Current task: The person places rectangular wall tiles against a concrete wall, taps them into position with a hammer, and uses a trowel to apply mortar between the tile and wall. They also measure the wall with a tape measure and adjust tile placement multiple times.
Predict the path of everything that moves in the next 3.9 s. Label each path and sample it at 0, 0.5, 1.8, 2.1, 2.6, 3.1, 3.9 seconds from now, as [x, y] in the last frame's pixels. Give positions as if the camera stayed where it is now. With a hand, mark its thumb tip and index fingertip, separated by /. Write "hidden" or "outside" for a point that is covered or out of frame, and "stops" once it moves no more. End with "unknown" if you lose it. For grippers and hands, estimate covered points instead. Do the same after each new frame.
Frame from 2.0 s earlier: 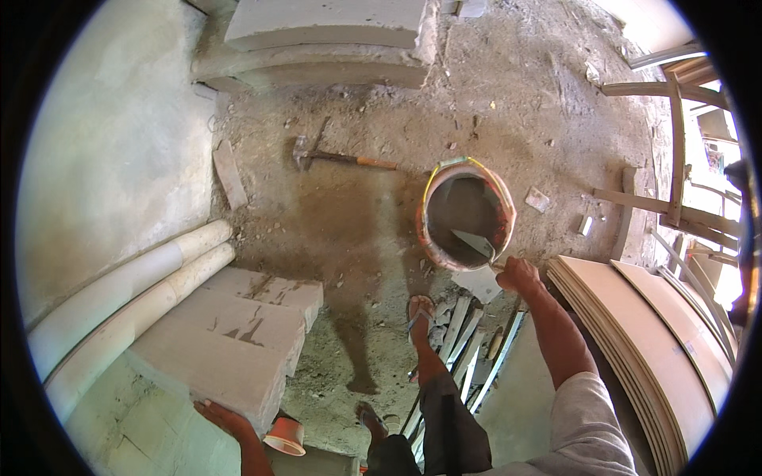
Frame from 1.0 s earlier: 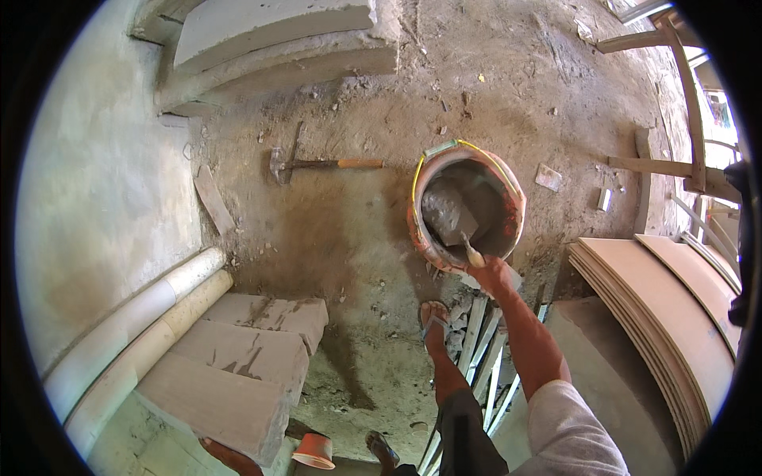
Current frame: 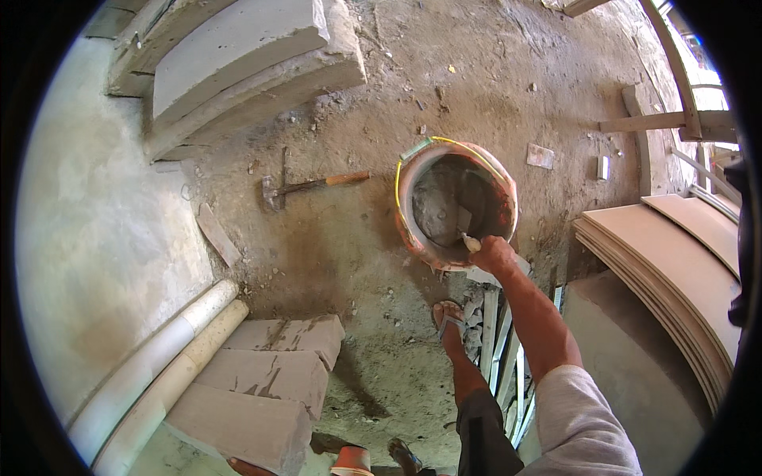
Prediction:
steel trowel with wooden handle: [457, 225] [469, 243] [343, 440] [265, 441] [174, 429] [189, 431] [258, 440]
left hand: [238, 453]/[228, 453] [231, 452]/[225, 447] [261, 461]/[257, 448] [303, 467]/[308, 458] [325, 466]/[336, 462] [326, 468]/[337, 472] [329, 453]/[341, 450]
right hand: [473, 258]/[483, 250] [492, 290]/[503, 284] outside/[417, 473] outside/[314, 465] [212, 449]/[201, 440] [230, 456]/[219, 448] outside/[322, 471]

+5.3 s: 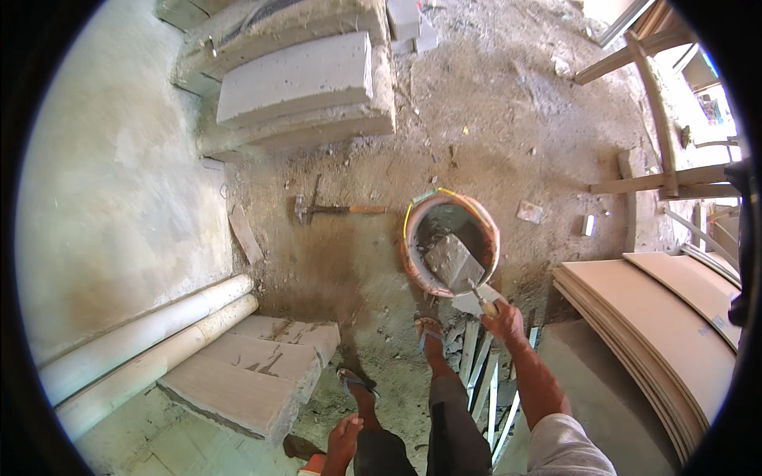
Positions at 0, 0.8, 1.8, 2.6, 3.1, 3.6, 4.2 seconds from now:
steel trowel with wooden handle: [464, 274] [306, 368] [115, 436] [171, 395] [148, 399] [170, 397] [174, 407]
left hand: [354, 419]/[355, 415] [288, 443]/[291, 431] [303, 435]/[306, 432] [288, 454]/[292, 453] [289, 450]/[292, 448] [245, 467]/[247, 463] unknown
right hand: [484, 317]/[493, 309] [385, 423]/[391, 400] [107, 437]/[107, 427] [195, 416]/[189, 400] [182, 427]/[174, 415] [204, 436]/[205, 422] [196, 432]/[193, 419]

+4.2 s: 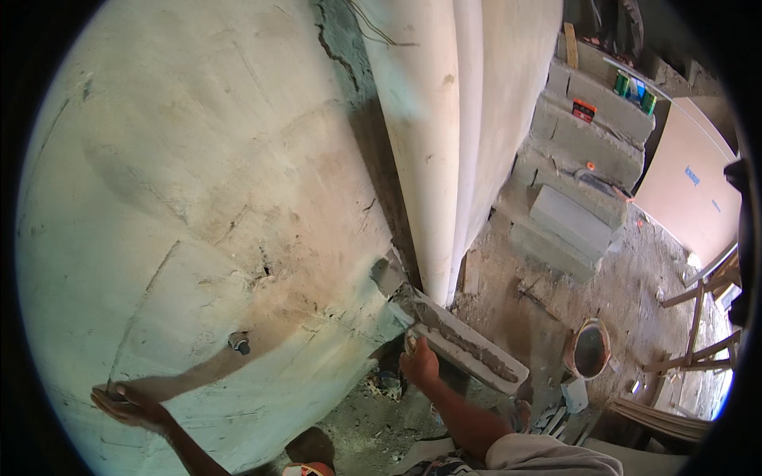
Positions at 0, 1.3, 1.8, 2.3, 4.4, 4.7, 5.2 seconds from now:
steel trowel with wooden handle: [406, 320] [396, 311] [376, 296] [419, 321] [558, 370] [589, 365] [594, 358]
left hand: [117, 395]/[93, 395] [122, 394]/[96, 391] [123, 392]/[96, 389] [124, 391]/[95, 387] [487, 409]/[473, 414] [527, 383]/[516, 394] [550, 345]/[536, 348]
right hand: [403, 355]/[416, 344] [359, 329]/[364, 332] [325, 321]/[340, 323] [390, 360]/[401, 357] [552, 391]/[553, 386] [585, 385]/[587, 385] [590, 373]/[590, 375]

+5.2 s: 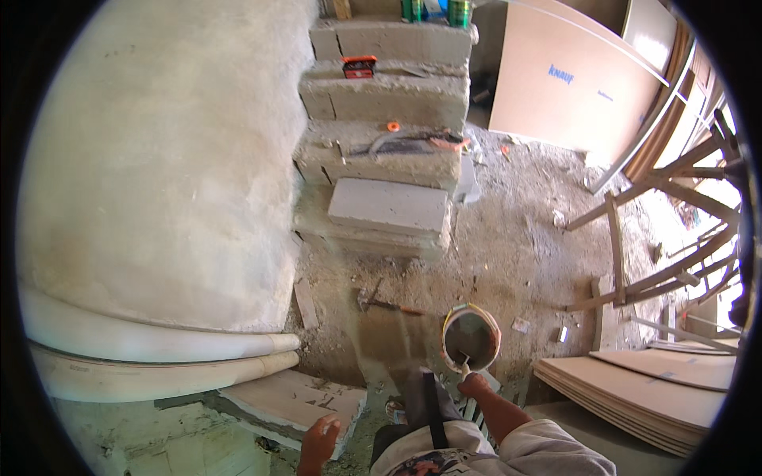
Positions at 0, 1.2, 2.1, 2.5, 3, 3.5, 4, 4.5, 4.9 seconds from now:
light grey concrete block: [389, 206] [385, 207] [378, 201] [375, 202] [397, 222] [398, 323] [319, 394] [265, 427] [248, 420]
left hand: [338, 422]/[334, 418] [332, 207]/[321, 221] [338, 280]/[335, 294] [343, 304]/[343, 311] [340, 377]/[350, 386] outside [322, 453]/[315, 446] [265, 428]/[264, 417] [247, 420]/[251, 411]
right hand: [463, 385]/[468, 381] [444, 227]/[448, 241] [386, 222]/[384, 196] [399, 215]/[385, 186] [423, 231]/[400, 191] [433, 337]/[404, 286] [354, 416]/[305, 367] [280, 458]/[239, 415] [255, 453]/[224, 411]

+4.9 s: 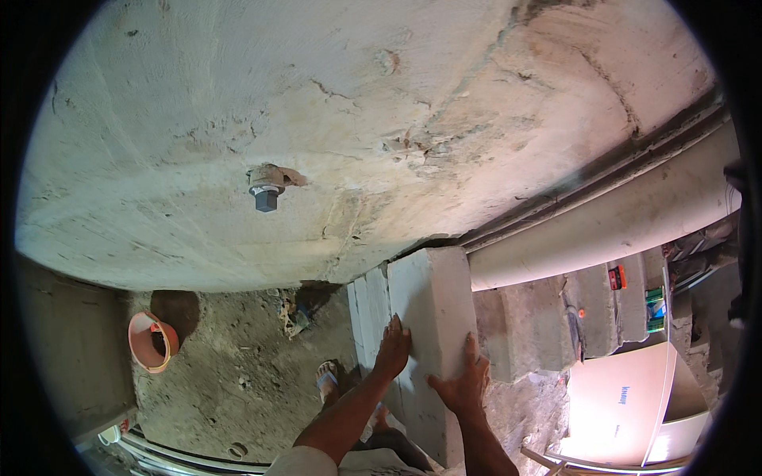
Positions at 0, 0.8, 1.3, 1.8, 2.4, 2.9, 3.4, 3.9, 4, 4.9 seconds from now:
light grey concrete block: [436, 345] [437, 343] [437, 341] [434, 339] [428, 334] [426, 328] [420, 342] [419, 341] [420, 339] [439, 370]
left hand: [407, 331]/[394, 318] [394, 318]/[390, 315] [401, 317]/[395, 314] [401, 318]/[392, 315] [398, 321]/[389, 314] [394, 321]/[395, 321] [390, 374]/[387, 374] [397, 386]/[398, 378] [394, 385]/[395, 376] [440, 357]/[397, 328]
right hand: [431, 381]/[476, 338] [429, 378]/[472, 331] [429, 374]/[471, 329] [430, 372]/[470, 328] [424, 371]/[464, 331] [416, 365]/[461, 327] [476, 416]/[485, 402] [453, 423]/[455, 410] [452, 423]/[455, 409] [443, 426]/[449, 412]

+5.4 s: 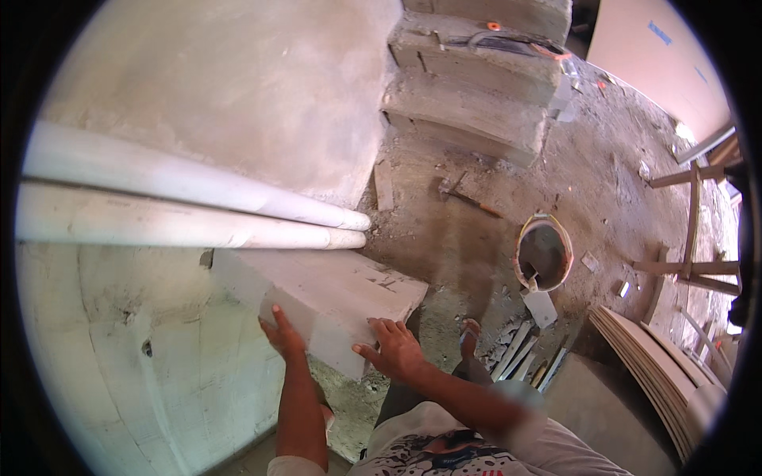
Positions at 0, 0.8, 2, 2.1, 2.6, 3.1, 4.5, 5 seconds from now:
claw hammer: [470, 200] [470, 200] [464, 206] [464, 205] [522, 318] [446, 414] [374, 403] [475, 430]
left hand: [274, 307]/[260, 315] [272, 308]/[257, 302] [266, 321]/[252, 317] [271, 319]/[256, 313] [320, 298]/[317, 282] [316, 284]/[311, 278] [315, 283]/[310, 275] [316, 285]/[307, 265]
right hand: [364, 346]/[378, 322] [534, 340]/[543, 335] [481, 230]/[484, 228] [477, 230]/[482, 231] [518, 352]/[523, 354] [434, 404]/[434, 407] [368, 399]/[370, 402] [458, 429]/[461, 431]

